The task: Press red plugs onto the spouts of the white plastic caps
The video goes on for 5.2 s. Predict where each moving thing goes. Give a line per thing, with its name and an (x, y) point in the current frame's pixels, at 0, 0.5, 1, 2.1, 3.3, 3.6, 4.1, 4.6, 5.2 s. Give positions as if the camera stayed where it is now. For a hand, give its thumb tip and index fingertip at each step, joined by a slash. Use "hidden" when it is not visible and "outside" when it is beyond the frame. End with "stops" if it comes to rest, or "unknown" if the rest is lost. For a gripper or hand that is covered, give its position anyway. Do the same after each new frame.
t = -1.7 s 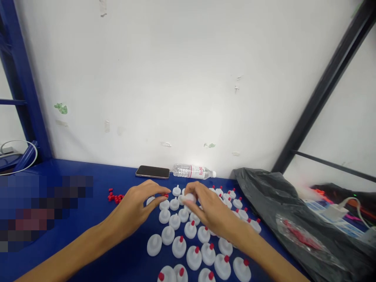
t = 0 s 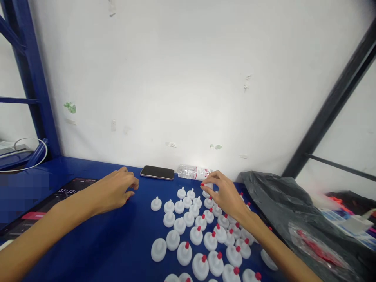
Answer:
white plastic spout cap: (208, 186) (200, 192) (199, 192) hidden hidden hidden hidden hidden hidden
white plastic spout cap: (197, 203) (197, 203) (197, 203) (187, 212) (207, 187) (206, 199) hidden hidden hidden
small red plug: hidden hidden hidden (179, 211) (204, 182) (205, 193) hidden hidden hidden
left hand: (130, 192)/(134, 193) (126, 192)/(127, 200) (148, 185)/(149, 188) (178, 211)/(183, 213) (131, 186)/(132, 188) (128, 190)/(126, 195) (155, 184)/(153, 186) (173, 200)/(177, 202) (176, 206)/(181, 204)
right hand: (203, 184)/(201, 185) (197, 187)/(199, 191) (201, 188)/(199, 186) (177, 229)/(186, 209) (203, 186)/(204, 185) (201, 194)/(204, 196) (194, 205)/(194, 204) (188, 207)/(187, 202) (182, 219)/(183, 198)

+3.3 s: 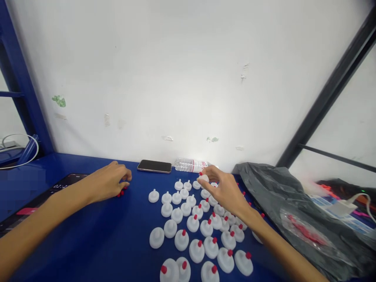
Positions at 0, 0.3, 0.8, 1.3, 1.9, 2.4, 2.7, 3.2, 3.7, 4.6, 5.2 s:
white plastic spout cap: (203, 179) (203, 190) hidden hidden hidden hidden hidden hidden hidden hidden hidden
white plastic spout cap: (191, 201) (191, 201) (191, 200) (187, 196) (184, 198) (182, 202) (180, 203) (198, 194) (196, 197) hidden hidden
white plastic spout cap: (186, 209) (186, 209) (186, 209) (186, 209) (186, 209) (186, 209) (186, 209) (186, 209) (186, 209) (184, 203) (187, 199)
small red plug: (200, 174) (202, 185) hidden hidden hidden hidden hidden hidden hidden hidden hidden
small red plug: hidden hidden hidden (173, 194) (174, 197) (172, 203) (183, 197) (195, 189) hidden hidden hidden
left hand: (128, 181)/(129, 182) (126, 184)/(124, 189) (152, 178)/(151, 180) (170, 192)/(174, 194) (173, 198)/(178, 196) (166, 200)/(165, 215) (170, 199)/(167, 213) (120, 188)/(122, 185) (120, 189)/(122, 194) (176, 198)/(182, 200) (175, 200)/(180, 200)
right hand: (200, 178)/(201, 177) (198, 186)/(201, 188) (191, 197)/(192, 195) (184, 198)/(184, 194) (178, 209)/(180, 190) (177, 212)/(176, 201) (177, 210)/(171, 196) (191, 190)/(194, 191) (187, 199)/(188, 194) (176, 214)/(182, 202) (178, 208)/(184, 198)

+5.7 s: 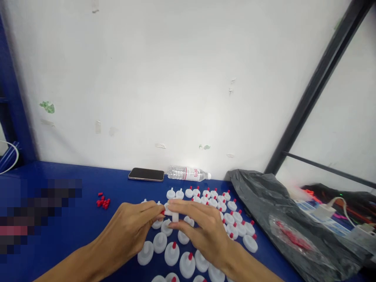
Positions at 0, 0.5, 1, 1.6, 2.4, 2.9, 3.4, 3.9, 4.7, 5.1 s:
white plastic spout cap: (173, 211) (190, 195) (179, 219) hidden hidden hidden hidden hidden hidden hidden
white plastic spout cap: (167, 227) (167, 227) (167, 227) (167, 228) (176, 212) (175, 217) (177, 217) (172, 209) stops
small red plug: (163, 211) (184, 194) (179, 211) hidden hidden hidden hidden hidden hidden hidden
small red plug: hidden hidden hidden (146, 189) (167, 212) (166, 217) (164, 213) (162, 209) stops
left hand: (156, 213)/(165, 219) (121, 185)/(118, 191) (110, 193)/(106, 199) (149, 190)/(150, 190) (165, 213)/(172, 212) (161, 219)/(163, 231) (171, 220)/(172, 230) (159, 207)/(159, 223) (161, 211)/(156, 230) (164, 208)/(165, 215)
right hand: (170, 226)/(166, 209) (187, 196)/(184, 194) (177, 217)/(177, 215) (170, 230)/(166, 226) (168, 224)/(173, 209) (169, 230)/(169, 228) (172, 223)/(160, 210) (172, 215)/(167, 199) (182, 221)/(166, 210) (173, 220)/(167, 203)

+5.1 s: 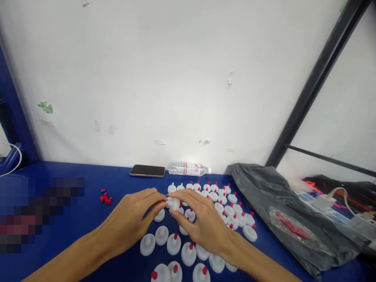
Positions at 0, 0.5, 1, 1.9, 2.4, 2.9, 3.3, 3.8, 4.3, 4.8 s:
white plastic spout cap: (173, 204) (173, 203) (173, 204) (170, 225) stops
white plastic spout cap: (162, 235) (162, 235) (162, 235) (162, 235) (163, 226) (174, 214) (176, 204) (172, 212) (177, 212) (156, 247)
small red plug: (164, 201) (164, 202) (163, 204) (173, 217) (173, 217) hidden hidden hidden hidden hidden
small red plug: hidden hidden hidden hidden hidden (168, 208) (165, 204) (166, 206) (170, 214) (163, 242)
left hand: (164, 201)/(166, 208) (164, 201)/(156, 220) (161, 192)/(153, 211) (115, 195)/(110, 198) (148, 185)/(146, 189) (167, 207)/(173, 211) (167, 204)/(172, 204) (157, 206)/(163, 219) (125, 196)/(123, 196) (133, 197)/(131, 202)
right hand: (174, 213)/(167, 197) (170, 215)/(168, 193) (174, 212)/(166, 195) (166, 228)/(166, 215) (167, 224)/(165, 223) (167, 219)/(172, 209) (170, 214)/(169, 200) (171, 219)/(163, 203) (173, 216)/(169, 214) (154, 250)/(155, 240)

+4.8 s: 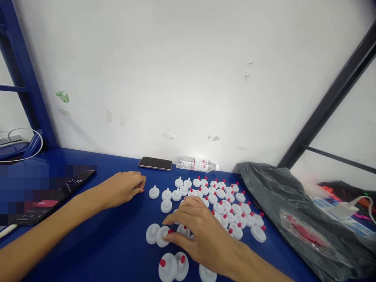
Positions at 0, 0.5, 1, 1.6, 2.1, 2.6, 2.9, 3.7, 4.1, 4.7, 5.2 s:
white plastic spout cap: (164, 236) (172, 240) stops
white plastic spout cap: (153, 233) (153, 233) (154, 231) (183, 199) (181, 200) (181, 202) (173, 188) (140, 198) stops
white plastic spout cap: (166, 206) (166, 206) (166, 206) (166, 206) (166, 206) (166, 206) (166, 206) (178, 202) (180, 198) (178, 200) (181, 197)
small red plug: (170, 232) hidden hidden (182, 252) stops
small red plug: (142, 186) (142, 184) (153, 187) (168, 191) (169, 193) (172, 199) (165, 185) (143, 190) stops
small red plug: hidden hidden hidden hidden hidden hidden hidden hidden (128, 169) (150, 180) (174, 192)
left hand: (141, 187)/(139, 192) (141, 188)/(139, 191) (151, 186)/(154, 190) (169, 192)/(176, 191) (171, 195)/(180, 193) (163, 196)/(168, 210) (163, 186)/(161, 194) (114, 176)/(113, 177) (129, 175)/(129, 176) (170, 189)/(172, 189) (176, 191)/(177, 192)
right hand: (162, 239)/(163, 229) (158, 275)/(147, 243) (158, 266)/(145, 240) (181, 205)/(179, 200) (179, 209)/(183, 196) (180, 210)/(180, 207) (178, 207)/(178, 201) (174, 211)/(170, 200) (179, 206)/(175, 192) (177, 211)/(173, 195) (179, 205)/(177, 191)

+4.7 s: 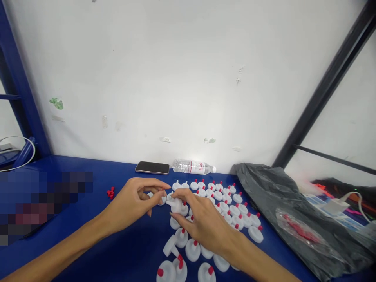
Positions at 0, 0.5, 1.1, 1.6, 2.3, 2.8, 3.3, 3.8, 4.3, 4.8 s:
white plastic spout cap: (176, 204) (178, 201) (178, 202) (175, 202) (178, 196) (175, 199) (150, 213) stops
white plastic spout cap: hidden hidden hidden hidden hidden hidden (171, 198) (185, 194) (183, 194) (179, 199)
small red plug: (147, 185) (171, 196) (169, 196) (166, 197) (168, 195) (162, 199) (156, 203) (150, 207) (150, 207) hidden
left hand: (167, 193)/(169, 193) (173, 196)/(174, 197) (167, 196)/(171, 201) (160, 196)/(168, 206) (167, 194)/(161, 210) (166, 197)/(155, 214) (155, 203)/(140, 215) (115, 183)/(112, 184) (124, 177)/(122, 179) (170, 196)/(174, 199)
right hand: (175, 216)/(170, 199) (177, 209)/(174, 196) (176, 212)/(173, 195) (177, 210)/(164, 195) (175, 203)/(173, 187) (173, 207)/(169, 189) (174, 198)/(168, 206) (185, 197)/(178, 195) (185, 201)/(181, 193) (180, 207)/(182, 202)

